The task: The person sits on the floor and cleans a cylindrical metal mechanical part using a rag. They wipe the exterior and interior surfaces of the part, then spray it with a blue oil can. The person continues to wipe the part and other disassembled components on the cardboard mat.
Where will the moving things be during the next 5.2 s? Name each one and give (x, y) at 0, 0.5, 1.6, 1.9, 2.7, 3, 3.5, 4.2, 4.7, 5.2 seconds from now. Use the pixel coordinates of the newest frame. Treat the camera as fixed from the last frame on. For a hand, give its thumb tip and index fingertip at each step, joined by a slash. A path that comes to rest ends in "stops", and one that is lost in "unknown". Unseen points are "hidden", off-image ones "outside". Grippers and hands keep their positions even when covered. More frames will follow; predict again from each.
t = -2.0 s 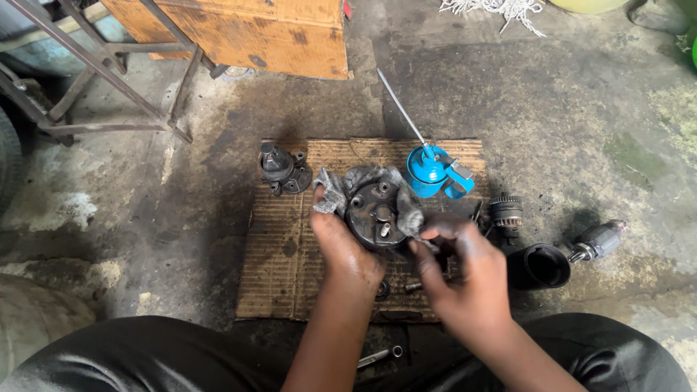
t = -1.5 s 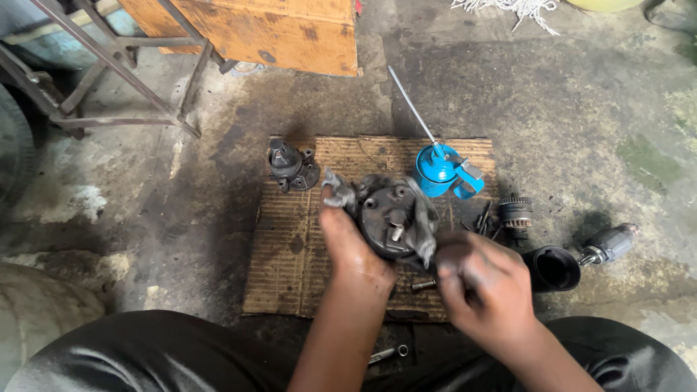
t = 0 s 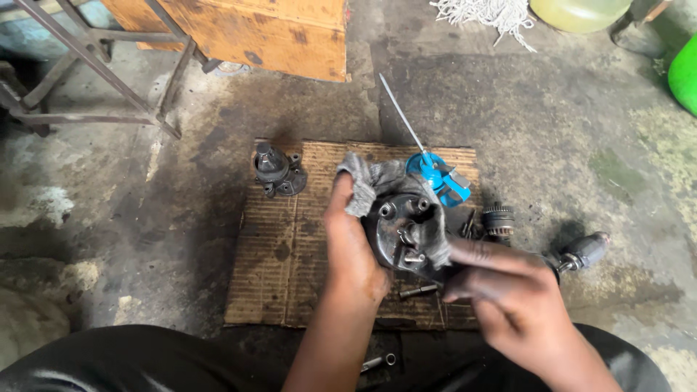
black cylindrical motor end cap: (401, 231) (405, 230) (439, 253) (426, 243) (443, 261) (446, 270) (444, 278) (431, 274) (450, 275) (486, 232)
dirty grey rag: (392, 187) (401, 191) (440, 207) (438, 212) (446, 227) (453, 231) (454, 237) (446, 238) (449, 226) (446, 208)
left hand: (345, 174)/(386, 165) (359, 174)/(392, 172) (388, 188)/(431, 181) (382, 188)/(418, 179) (416, 197)/(437, 192) (430, 205)/(442, 200) (438, 212)/(449, 203) (430, 210)/(448, 204) (426, 205)/(434, 193) (431, 205)/(449, 197)
right hand: (482, 293)/(458, 294) (480, 298)/(462, 283) (532, 275)/(532, 284) (495, 295)/(468, 247) (460, 258)/(456, 224) (453, 271)/(453, 229) (449, 282)/(456, 231) (453, 281)/(450, 243) (474, 253)/(458, 246) (489, 229)/(470, 227)

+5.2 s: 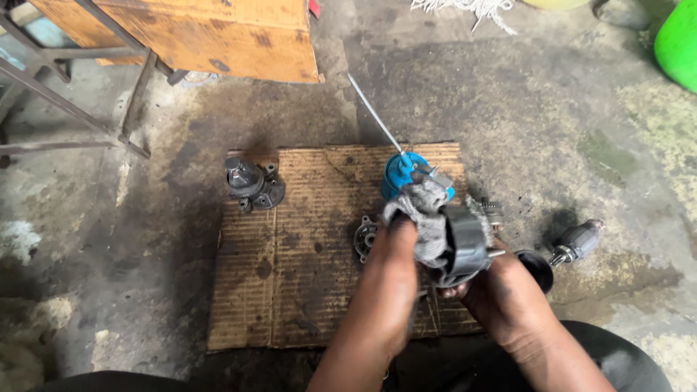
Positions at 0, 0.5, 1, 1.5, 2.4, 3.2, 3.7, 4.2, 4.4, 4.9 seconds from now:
black cylindrical motor end cap: (465, 242) (484, 228) (489, 216) (460, 248) (491, 247) (476, 226) (474, 255) (476, 259) (450, 221) (420, 193)
dirty grey rag: (423, 220) (440, 244) (464, 233) (465, 226) (488, 228) (491, 264) (498, 235) (530, 225) (530, 225) (447, 239)
left hand: (403, 220)/(424, 209) (430, 229)/(437, 214) (467, 241)/(458, 233) (469, 245)/(475, 215) (490, 257)/(474, 221) (451, 226)/(432, 176) (457, 244)/(466, 234) (455, 250)/(448, 247) (417, 218)/(417, 217) (412, 212)/(397, 220)
right hand: (469, 237)/(450, 235) (492, 227)/(475, 210) (532, 212)/(545, 218) (462, 237)/(454, 218) (513, 211)/(512, 203) (524, 202)/(482, 208) (506, 222)/(477, 216) (570, 188)/(507, 191) (592, 191)/(554, 169) (468, 243)/(460, 202)

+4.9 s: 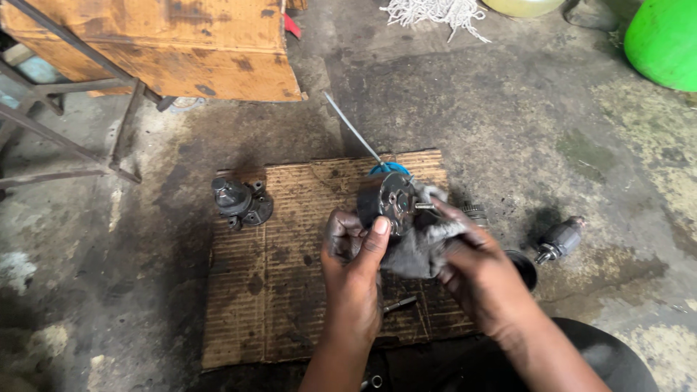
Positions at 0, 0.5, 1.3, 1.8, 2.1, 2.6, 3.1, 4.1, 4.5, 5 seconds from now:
black cylindrical motor end cap: (387, 204) (423, 219) (423, 223) (417, 213) (414, 213) (411, 218) (397, 205) (281, 233) (269, 230) (266, 239)
dirty grey rag: (423, 246) (445, 252) (430, 269) (435, 264) (460, 244) (504, 185) (444, 238) (557, 208) (549, 205) (537, 207)
left hand: (380, 222)/(368, 231) (424, 239)/(414, 246) (403, 238)/(403, 232) (402, 230)/(397, 223) (390, 224)/(392, 219) (414, 241)/(401, 237) (406, 230)/(384, 227) (298, 232)/(278, 225) (254, 214)/(242, 221) (257, 228)/(233, 227)
right hand: (442, 248)/(433, 210) (446, 241)/(429, 224) (435, 259)/(432, 233) (446, 256)/(437, 226) (472, 230)/(459, 230) (482, 221)/(481, 201) (433, 267)/(426, 226) (605, 188)/(581, 184) (594, 189)/(580, 184) (584, 185)/(569, 187)

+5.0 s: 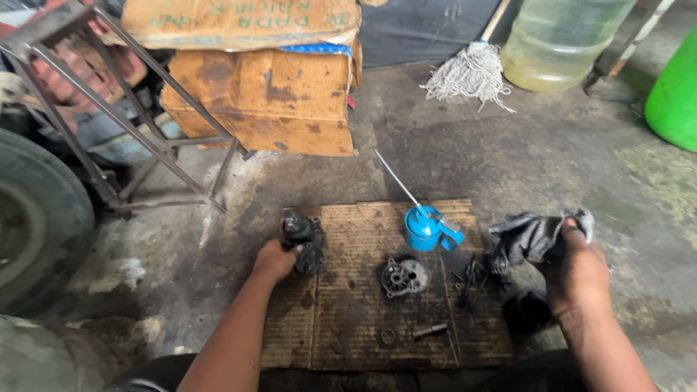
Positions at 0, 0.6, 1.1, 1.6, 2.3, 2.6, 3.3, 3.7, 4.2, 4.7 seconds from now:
black cylindrical motor end cap: (308, 258) (287, 259) stops
dirty grey rag: (534, 240) (532, 234) (398, 303) hidden hidden hidden hidden hidden hidden hidden
silver ribbed housing plate: (404, 277) (404, 277) (404, 277) (404, 277) (370, 257) (377, 255) (361, 236) (360, 230) (343, 225) (349, 234)
left hand: (302, 247)/(283, 246) (303, 230)/(292, 226) (376, 299)/(387, 287) outside (351, 282)/(350, 237) (363, 242)/(365, 251) (347, 221)/(365, 238) (331, 211)/(370, 229) (324, 199)/(348, 220) (331, 209)/(354, 227)
right hand: (571, 222)/(560, 224) (558, 221)/(549, 219) (451, 289)/(452, 256) (432, 307)/(435, 283) (375, 272)/(384, 248) (401, 222)/(377, 246) (362, 257)/(381, 213) (357, 266)/(376, 215) (418, 227)/(420, 214) (406, 280)/(403, 282)

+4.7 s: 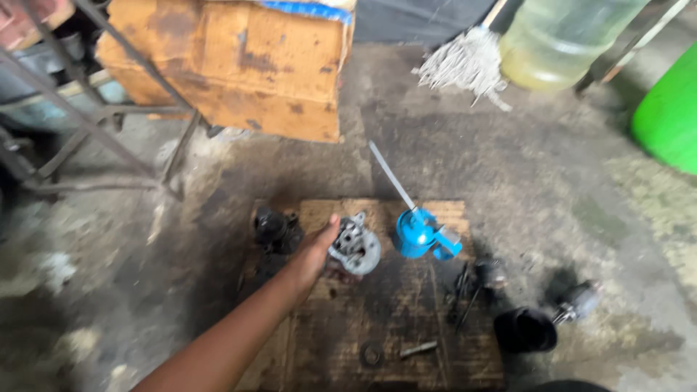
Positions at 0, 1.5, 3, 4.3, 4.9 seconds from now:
dirty grey rag: hidden (383, 270) (465, 220) (423, 267) (408, 308)
silver ribbed housing plate: (354, 246) (357, 241) (398, 252) (395, 269) (385, 266)
left hand: (333, 216)/(359, 237) (348, 218)/(360, 236) (368, 210)/(371, 244) (367, 230)/(370, 263) (358, 225)/(357, 261)
right hand: (430, 311)/(424, 310) (400, 310)/(383, 282) (439, 293)/(438, 251) (396, 323)/(429, 256) (424, 333)/(430, 277)

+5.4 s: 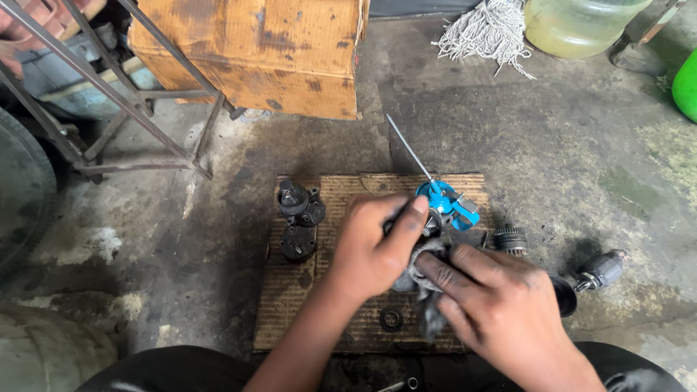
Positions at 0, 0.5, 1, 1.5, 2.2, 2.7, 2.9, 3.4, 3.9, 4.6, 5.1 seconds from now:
dirty grey rag: (427, 278) (486, 260) (394, 284) (441, 255) (441, 255) (428, 270) (429, 248) (452, 249) (443, 233) (456, 232) (423, 199)
silver ribbed housing plate: (423, 234) (403, 281) (392, 218) (434, 229) (434, 235) (434, 239) (440, 217) (423, 240) (417, 237) (433, 219) (400, 189)
left hand: (418, 201)/(412, 230) (431, 218)/(405, 242) (379, 171)/(383, 200) (422, 196)/(419, 221) (415, 199)/(422, 229) (382, 188)/(444, 219) (390, 198)/(417, 208) (396, 205)/(417, 222) (391, 203)/(408, 227) (396, 192)/(433, 209) (369, 161)/(413, 175)
right hand: (443, 303)/(423, 261) (518, 243)/(501, 220) (400, 343)/(374, 297) (423, 300)/(438, 229) (442, 295)/(428, 238) (437, 304)/(410, 278) (430, 292)/(407, 242) (471, 265)/(470, 222) (448, 270)/(444, 231) (457, 247)/(471, 201) (415, 288)/(406, 251)

